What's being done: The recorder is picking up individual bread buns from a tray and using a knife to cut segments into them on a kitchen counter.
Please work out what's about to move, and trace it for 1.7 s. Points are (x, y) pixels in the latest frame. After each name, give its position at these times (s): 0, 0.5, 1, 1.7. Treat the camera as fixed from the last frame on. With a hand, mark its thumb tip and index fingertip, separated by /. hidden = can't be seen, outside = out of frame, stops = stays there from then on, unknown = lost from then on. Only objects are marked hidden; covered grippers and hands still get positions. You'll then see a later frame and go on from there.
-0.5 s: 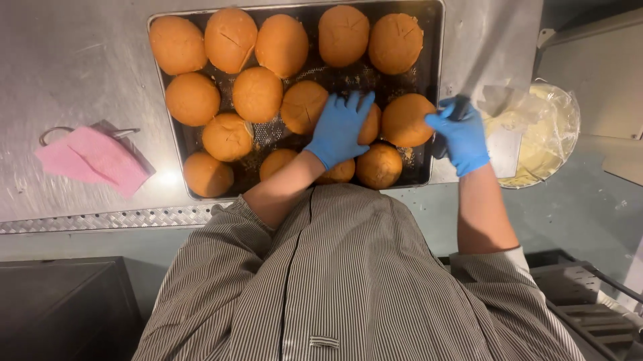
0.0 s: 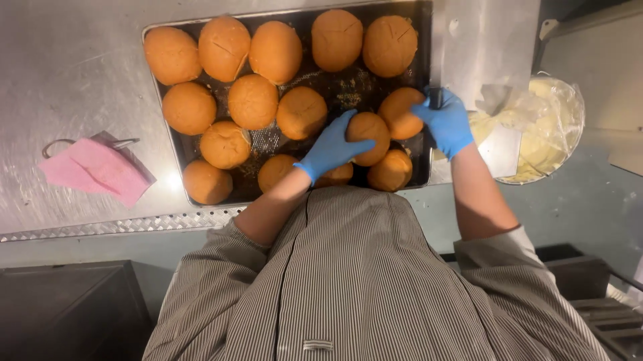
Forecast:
round golden bread bun: (367, 138) (336, 135) (310, 130) (361, 128)
round golden bread bun: (403, 112) (418, 111) (459, 27) (443, 62)
long black-handled knife: (436, 72) (487, 67) (495, 47) (367, 120)
left hand: (371, 145)/(354, 113) (327, 137)/(333, 112) (273, 122)/(325, 100) (307, 135)/(366, 100)
right hand: (414, 109)/(421, 105) (444, 108)/(452, 100) (494, 27)/(493, 31) (404, 213)/(412, 201)

